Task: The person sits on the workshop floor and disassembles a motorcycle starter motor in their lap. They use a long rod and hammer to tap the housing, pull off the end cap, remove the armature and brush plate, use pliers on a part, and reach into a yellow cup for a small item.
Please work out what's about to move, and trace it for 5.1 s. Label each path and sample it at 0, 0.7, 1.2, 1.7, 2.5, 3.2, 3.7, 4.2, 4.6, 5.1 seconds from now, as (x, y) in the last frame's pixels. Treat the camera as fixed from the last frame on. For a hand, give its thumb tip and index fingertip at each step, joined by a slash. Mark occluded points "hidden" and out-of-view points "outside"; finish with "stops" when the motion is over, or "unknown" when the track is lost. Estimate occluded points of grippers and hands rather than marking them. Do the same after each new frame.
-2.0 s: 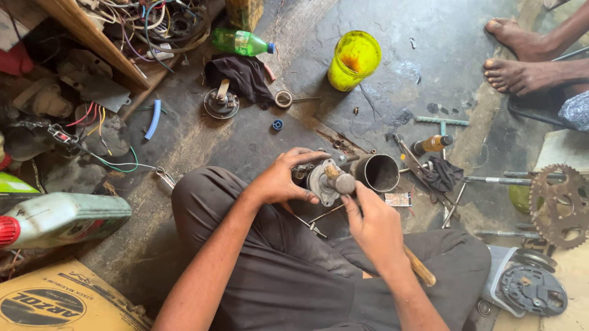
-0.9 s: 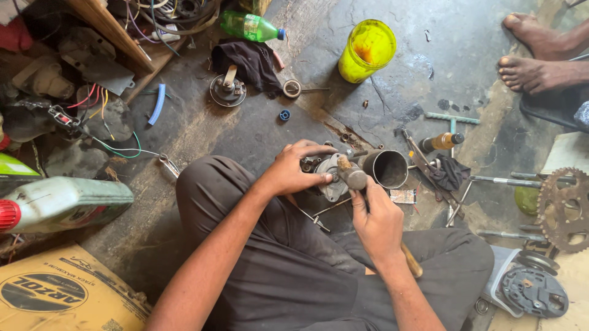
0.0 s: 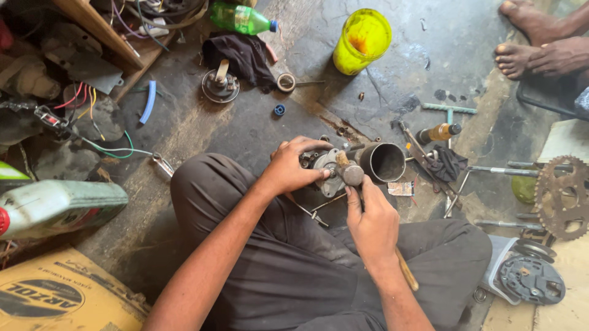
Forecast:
wooden-handled hammer: (377, 221) (462, 238) (440, 200) stops
left hand: (326, 175)/(328, 147) (316, 200)/(328, 147) (311, 200)/(320, 150) (313, 202)/(321, 152) (317, 200)/(324, 150) (320, 199)/(327, 148) (322, 199)/(330, 146) (324, 201)/(338, 165) (321, 201)/(333, 167) (318, 201)/(328, 167)
right hand: (352, 188)/(363, 174) (415, 234)/(415, 214) (416, 178)/(414, 172) (412, 166)/(418, 163) (418, 154)/(418, 147) (339, 173)/(336, 165) (339, 183)/(345, 167) (336, 182)/(343, 172) (350, 192)/(353, 180) (415, 212)/(412, 196)

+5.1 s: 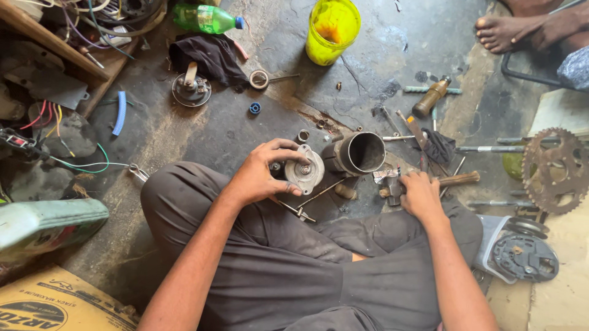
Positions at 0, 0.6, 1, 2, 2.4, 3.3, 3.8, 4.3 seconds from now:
wooden-handled hammer: (429, 185) (414, 207) (350, 215) (356, 219) (365, 214) (370, 213) (369, 219) (365, 223)
left hand: (297, 197)/(304, 162) (294, 196)/(304, 164) (296, 197)/(305, 165) (299, 197)/(307, 166) (300, 195)/(309, 149) (302, 195)/(311, 150) (302, 196)/(314, 152) (305, 195)/(317, 151)
right hand: (405, 198)/(401, 182) (432, 172)/(414, 177) (351, 172)/(332, 185) (355, 172)/(338, 187) (360, 169)/(343, 183) (361, 164)/(345, 179) (355, 171)/(340, 188) (354, 175)/(340, 191)

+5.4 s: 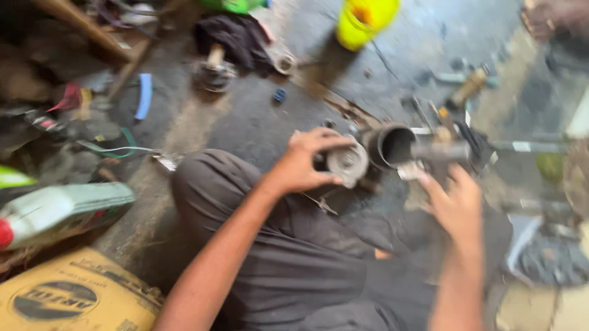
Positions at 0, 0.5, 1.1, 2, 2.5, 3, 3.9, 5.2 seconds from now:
starter armature with silver end cap: (348, 161) (349, 157) (349, 153) (318, 152) (344, 153) (352, 157) (350, 151) (388, 147)
black starter motor housing: (392, 146) (392, 146) (392, 146) (392, 146) (392, 146) (392, 146) (392, 146) (353, 138)
wooden-handled hammer: (446, 179) (454, 176) (463, 171) stops
pink-handled pliers: hidden hidden hidden (438, 303) (429, 177) (388, 163) (420, 147) hidden

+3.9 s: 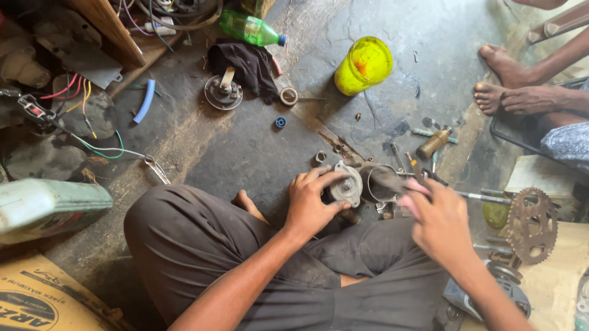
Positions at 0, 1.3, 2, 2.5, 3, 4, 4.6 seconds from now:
starter armature with silver end cap: (344, 186) (377, 186) (425, 180) (427, 181) (420, 185) (429, 185) (427, 183)
black starter motor housing: (379, 182) (341, 174) (385, 174) (390, 175) (385, 176) (398, 175) (398, 174)
left hand: (348, 207)/(345, 173) (326, 139)/(335, 155) (372, 139)/(374, 143) (374, 147)/(379, 139) (375, 145)/(384, 149) (401, 202)/(407, 152) (412, 202)/(412, 149)
right hand: (424, 222)/(412, 193) (346, 200)/(366, 181) (392, 197)/(416, 166) (389, 194)/(410, 173) (415, 218)/(449, 162) (415, 205)/(432, 154) (403, 194)/(438, 162)

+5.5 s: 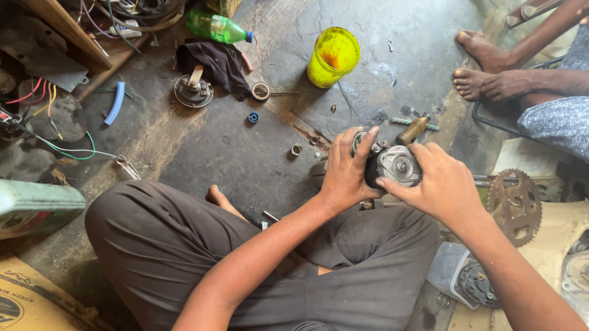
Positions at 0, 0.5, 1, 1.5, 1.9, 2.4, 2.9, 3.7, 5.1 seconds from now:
starter armature with silver end cap: (399, 167) (402, 169) (407, 170) (407, 166) (406, 169) (407, 170) (407, 171) (397, 172) (372, 162)
black starter motor housing: (372, 163) (374, 164) (377, 167) (378, 166) (379, 166) (377, 167) (377, 168) (374, 166) (353, 168)
left hand: (382, 192)/(373, 130) (384, 192)/(374, 131) (388, 193)/(377, 131) (389, 188)/(378, 130) (387, 191)/(377, 130) (388, 189)/(376, 132) (386, 192)/(377, 132) (386, 192)/(373, 122) (362, 185)/(388, 132)
right hand: (386, 185)/(412, 149) (388, 188)/(406, 147) (388, 185)/(409, 146) (379, 169)/(407, 140) (389, 190)/(400, 140) (382, 183)/(412, 152) (386, 189)/(408, 144) (402, 172)/(406, 141) (433, 243)/(434, 241)

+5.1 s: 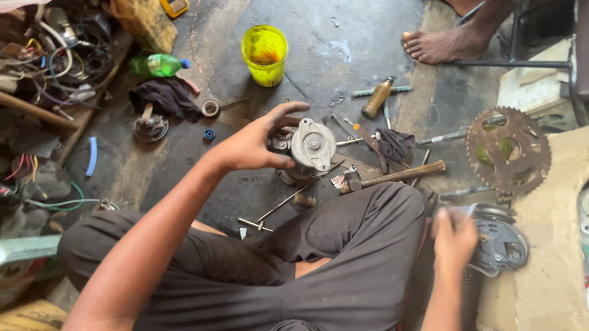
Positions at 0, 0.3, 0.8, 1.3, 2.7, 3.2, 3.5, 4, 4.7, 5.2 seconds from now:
wooden-handled hammer: (391, 177) (391, 177) (412, 162) (406, 233) (374, 179) (452, 217) (438, 270) hidden hidden hidden
metal T-handle socket wrench: (284, 202) (284, 202) (284, 202) (284, 202) (284, 202) (284, 202) (284, 202) (263, 178) stops
left hand: (295, 172)/(312, 111) (297, 176)/(323, 118) (300, 175)/(325, 119) (302, 177)/(322, 121) (300, 155)/(297, 137) (289, 163)/(288, 136) (268, 173)/(262, 168) (241, 178)/(239, 166) (237, 113)/(235, 105) (252, 114)/(249, 99)
right hand: (436, 212)/(439, 209) (404, 177)/(397, 163) (401, 172)/(400, 151) (436, 205)/(408, 196) (343, 182)/(349, 160) (434, 212)/(450, 204) (435, 231)/(443, 225) (398, 205)/(413, 189) (346, 149)/(345, 143) (352, 143)/(355, 134)

